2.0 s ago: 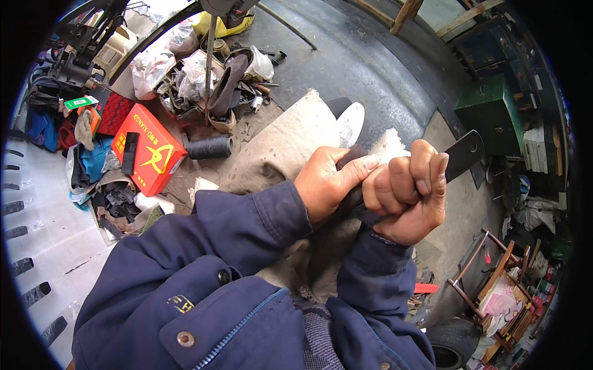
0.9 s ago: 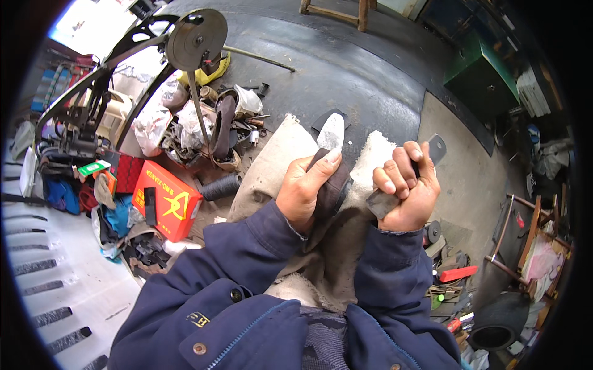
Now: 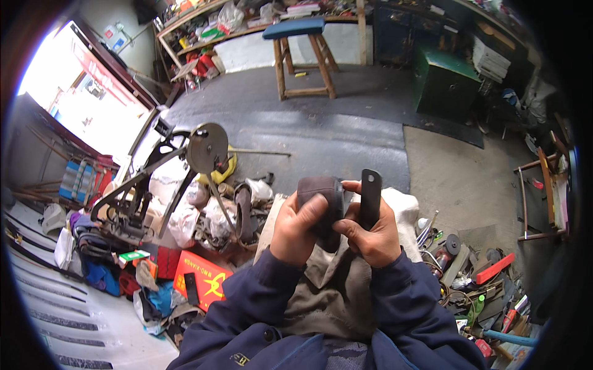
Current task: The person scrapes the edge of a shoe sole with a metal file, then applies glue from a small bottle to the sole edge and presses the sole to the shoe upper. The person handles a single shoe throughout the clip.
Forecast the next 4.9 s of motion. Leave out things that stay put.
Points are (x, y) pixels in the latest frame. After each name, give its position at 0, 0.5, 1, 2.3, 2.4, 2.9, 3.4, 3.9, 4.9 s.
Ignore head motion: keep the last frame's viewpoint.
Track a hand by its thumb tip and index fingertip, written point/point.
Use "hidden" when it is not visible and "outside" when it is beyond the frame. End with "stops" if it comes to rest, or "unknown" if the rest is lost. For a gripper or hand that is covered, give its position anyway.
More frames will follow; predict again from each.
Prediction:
dark brown suede shoe: (321, 205) (355, 226) (334, 241) (320, 233) (320, 233) (320, 230) (324, 232) (326, 228) (327, 226)
flat metal blade with a hole: (370, 202) (398, 228) (378, 240) (361, 193) (360, 194) (357, 195) (359, 189) (360, 186) (356, 190)
left hand: (317, 195)/(331, 186) (370, 225)/(380, 218) (333, 239)/(347, 230) (321, 222)/(334, 222) (321, 222)/(333, 220) (320, 217)/(334, 217) (320, 214)/(334, 215) (324, 209)/(335, 211) (327, 208)/(340, 214)
right hand: (336, 225)/(346, 187) (364, 243)/(379, 214) (342, 262)/(359, 226) (371, 164)/(352, 159) (370, 163)/(352, 160) (369, 163)/(351, 163) (369, 161)/(352, 163) (369, 158)/(359, 167) (365, 160)/(360, 172)

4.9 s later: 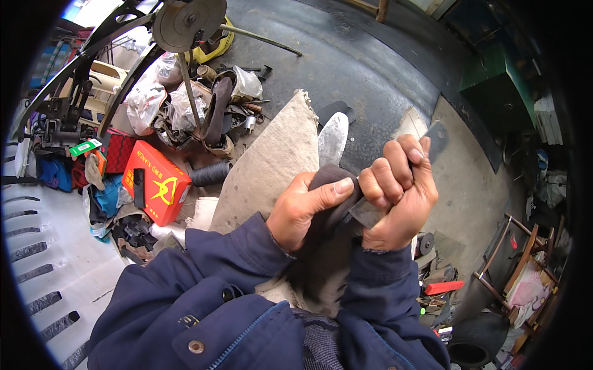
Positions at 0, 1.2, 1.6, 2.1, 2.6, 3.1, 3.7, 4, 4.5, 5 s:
dark brown suede shoe: (331, 203) (329, 207) (306, 206) (295, 202) (292, 198) (280, 195) (291, 233) (316, 265) (343, 285) (341, 291)
flat metal blade with a hole: (398, 176) (425, 189) (462, 216) (442, 270) (433, 292) (416, 285) (397, 272) (397, 280) (406, 266) (407, 305)
left hand: (344, 178)/(356, 194) (333, 180)/(351, 182) (285, 156)/(313, 156) (273, 146)/(302, 143) (266, 147)/(298, 136) (247, 146)/(278, 125) (247, 128)/(293, 141) (318, 183)/(351, 207) (374, 255)/(392, 256) (335, 331)/(359, 336)
right hand: (432, 141)/(421, 157) (471, 168)/(449, 174) (483, 208)/(460, 177) (468, 264)/(449, 239) (428, 287)/(440, 276) (406, 297)/(428, 277) (394, 281)/(413, 252) (393, 301)/(399, 242) (374, 284)/(392, 235) (367, 347)/(379, 251)

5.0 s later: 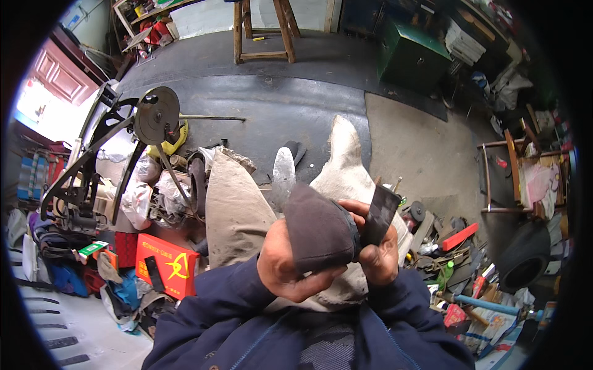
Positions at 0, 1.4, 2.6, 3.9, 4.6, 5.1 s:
dark brown suede shoe: (320, 229) (307, 226) (304, 216) (300, 207) (298, 205) (294, 205)
flat metal blade with a hole: (378, 220) (356, 220) (349, 218) (354, 218) stops
left hand: (335, 264)/(349, 251) (317, 271)/(333, 265) (305, 225)/(313, 222) (304, 225)/(310, 212) (284, 215)/(298, 199) (268, 206)/(295, 197)
right hand: (362, 256)/(340, 204) (341, 238)/(332, 227) (327, 238)/(328, 229) (328, 237)/(327, 220) (330, 236)/(328, 214) (332, 235)/(328, 214)

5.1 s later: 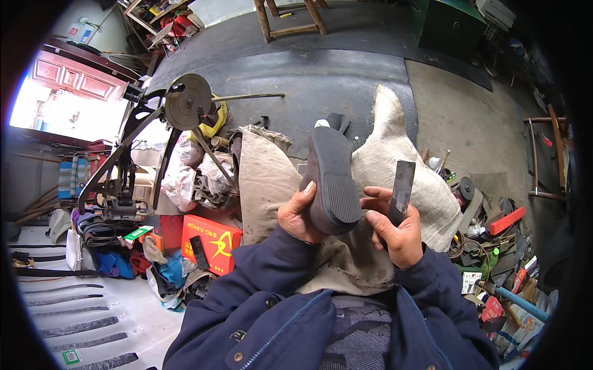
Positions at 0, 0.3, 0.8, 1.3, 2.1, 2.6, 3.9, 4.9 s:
dark brown suede shoe: (332, 180) (331, 180) (332, 181) (335, 183) (311, 157) (307, 156) (346, 219) (346, 216)
flat metal blade with a hole: (400, 194) (401, 195) (402, 194) (400, 194) (400, 195) (389, 199) (471, 231) (472, 219)
left hand: (304, 183)/(333, 172) (302, 182)/(330, 171) (302, 182)/(330, 170) (309, 182)/(335, 170) (305, 166)/(298, 137) (300, 166)/(296, 136) (347, 265)/(360, 257) (371, 265)/(369, 250)
right hand: (371, 214)/(368, 190) (372, 213)/(367, 191) (371, 214)/(369, 189) (368, 215)/(368, 189) (408, 196)/(370, 187) (395, 197)/(373, 191) (463, 232)/(464, 232) (459, 225)/(467, 231)

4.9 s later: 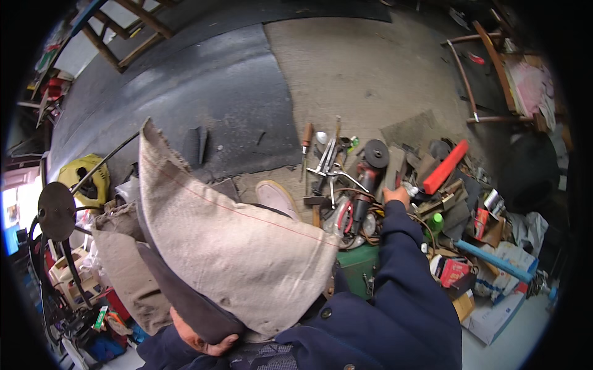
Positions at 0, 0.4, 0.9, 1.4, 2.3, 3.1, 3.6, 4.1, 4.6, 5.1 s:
dark brown suede shoe: (190, 296) (188, 296) (180, 296) (187, 293) (185, 295) (186, 293) (182, 284) (189, 276) (79, 288) (104, 233)
flat metal blade with a hole: (400, 176) (411, 178) (303, 165) (301, 143) (320, 188) (401, 182) hidden hidden hidden hidden
gray rectangular sharpening stone: (412, 165) (403, 167) (282, 160) (285, 139) (280, 133) stops
left hand: (237, 334)/(228, 321) (231, 328)/(224, 321) (230, 331)/(228, 326) (238, 339)/(230, 320) (229, 332)/(226, 324) (227, 329)/(225, 322) (246, 329)/(240, 318) (262, 322)/(239, 312) (146, 340)/(128, 334) (96, 248)/(96, 233)
right hand: (385, 189)/(398, 190) (397, 172)/(394, 178) (284, 171)/(292, 178) (286, 150)/(300, 148) (308, 195)/(317, 189) (389, 187)/(401, 186) (403, 173)/(412, 171) (404, 170)/(416, 168) (386, 160)/(395, 138) (261, 272)/(256, 224)

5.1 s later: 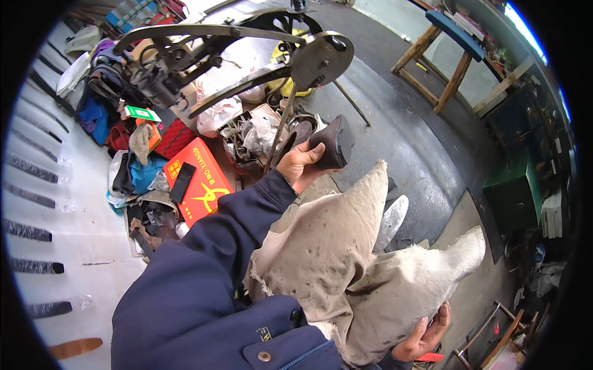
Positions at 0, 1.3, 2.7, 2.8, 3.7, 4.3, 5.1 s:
dark brown suede shoe: (331, 145) (350, 144) (346, 151) stops
dark brown suede shoe: (292, 141) (292, 141) (299, 126) (303, 122) (403, 281) (393, 275) hidden
left hand: (320, 141)/(332, 136) (339, 170)/(350, 158) (298, 153)/(297, 134) (303, 150)/(303, 129) (301, 210)/(301, 204) (194, 188)/(174, 177) (200, 187)/(181, 183)
right hand: (427, 322)/(446, 304) (436, 324)/(448, 314) (430, 323)/(443, 311) (431, 323)/(444, 311) (408, 306)/(403, 277) (389, 303)/(389, 279) unknown

